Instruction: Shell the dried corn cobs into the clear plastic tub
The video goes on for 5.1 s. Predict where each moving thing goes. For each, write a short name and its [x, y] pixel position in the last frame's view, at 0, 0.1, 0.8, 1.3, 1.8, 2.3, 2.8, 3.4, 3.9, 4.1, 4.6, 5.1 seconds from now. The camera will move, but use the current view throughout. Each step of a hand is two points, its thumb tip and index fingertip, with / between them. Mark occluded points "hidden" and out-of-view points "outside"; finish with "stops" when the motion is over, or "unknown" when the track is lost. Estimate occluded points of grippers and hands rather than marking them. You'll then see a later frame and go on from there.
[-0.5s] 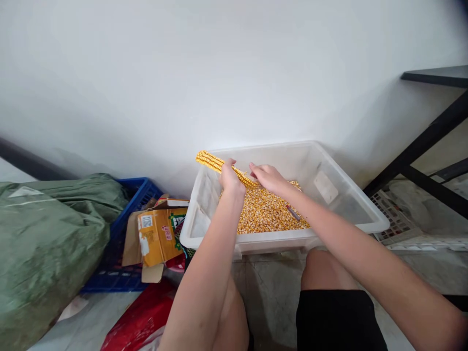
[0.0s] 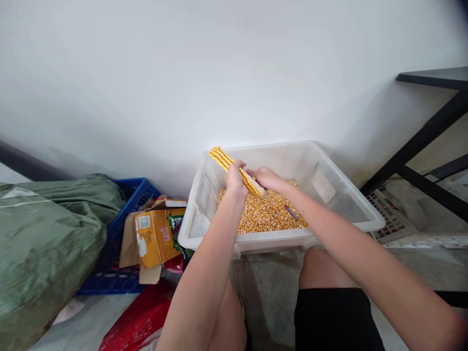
dried corn cob: [237, 172] [236, 171] [223, 171] [221, 171] [219, 171] [220, 171] [211, 168] [213, 173] [219, 172] [224, 172] [235, 168] [237, 174]
left hand: [245, 164]/[239, 168] [244, 164]/[238, 167] [230, 162]/[225, 168] [229, 162]/[223, 169] [226, 162]/[220, 169] [226, 163]/[221, 169] [220, 160]/[215, 167] [219, 164]/[215, 171] [224, 163]/[219, 170] [231, 160]/[228, 168] [244, 153]/[233, 161] [245, 163]/[235, 165]
right hand: [247, 170]/[254, 184] [249, 166]/[252, 180] [251, 185]/[249, 182] [242, 180]/[248, 183] [247, 182]/[248, 182] [250, 183]/[250, 182] [251, 172]/[253, 178] [241, 180]/[243, 188] [249, 165]/[249, 178] [240, 167]/[245, 182] [244, 163]/[249, 183] [246, 165]/[249, 186]

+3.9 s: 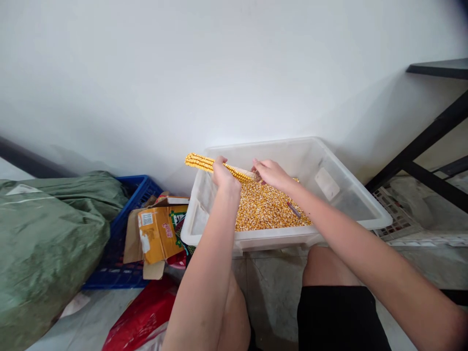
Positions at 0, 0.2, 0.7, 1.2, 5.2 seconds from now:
dried corn cob: [221, 169] [226, 168] [237, 165] [240, 170] [254, 178]
left hand: [226, 159]/[221, 167] [233, 157]/[230, 164] [247, 149]/[235, 157] [247, 159]/[237, 161] [239, 145]/[246, 156]
right hand: [251, 161]/[251, 175] [243, 163]/[247, 179] [247, 159]/[251, 180] [248, 161]/[251, 183] [253, 152]/[250, 172]

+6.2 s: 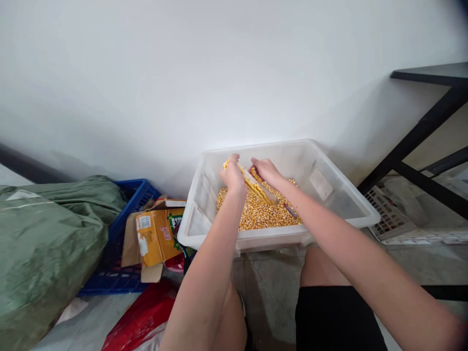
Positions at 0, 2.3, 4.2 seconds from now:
dried corn cob: [252, 184] [238, 174] [235, 176]
left hand: [233, 155]/[231, 163] [240, 163]/[235, 164] [231, 162]/[228, 167]
right hand: [252, 159]/[249, 173] [249, 163]/[248, 177] [251, 172]/[252, 182]

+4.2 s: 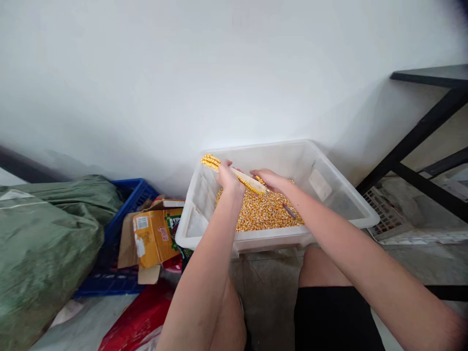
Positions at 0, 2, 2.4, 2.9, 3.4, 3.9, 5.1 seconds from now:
left hand: [231, 162]/[228, 167] [234, 161]/[227, 163] [234, 163]/[229, 166] [230, 161]/[222, 169] [233, 166]/[224, 169] [238, 155]/[233, 160] [237, 157]/[230, 160]
right hand: [251, 172]/[252, 182] [241, 164]/[244, 180] [244, 166]/[244, 182] [233, 169]/[244, 180] [239, 168]/[243, 184] [239, 174]/[243, 183] [256, 165]/[255, 179]

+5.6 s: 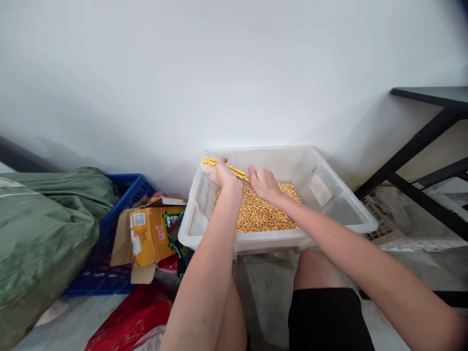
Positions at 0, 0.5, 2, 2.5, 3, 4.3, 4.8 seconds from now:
dried corn cob: [235, 175] [240, 174] [241, 168] [244, 170] [242, 172] [251, 169] [254, 166]
right hand: [249, 166]/[250, 186] [258, 162]/[254, 178] [251, 165]/[244, 182] [249, 173]/[243, 182] [252, 165]/[245, 182] [257, 163]/[248, 174] unknown

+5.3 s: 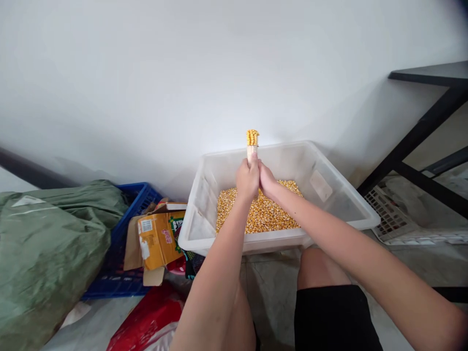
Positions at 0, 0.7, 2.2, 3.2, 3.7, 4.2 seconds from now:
dried corn cob: [253, 165] [277, 167] [280, 170] [277, 166] [260, 176] [257, 194]
left hand: [256, 154]/[257, 167] [275, 164]/[273, 179] [265, 165]/[272, 186] [267, 178]/[265, 167] [270, 175]/[267, 175] [246, 152]/[258, 165]
right hand: [256, 159]/[246, 169] [277, 153]/[281, 154] [288, 148]/[292, 149] [279, 145]/[282, 148] [271, 142]/[267, 151] [253, 159]/[252, 167]

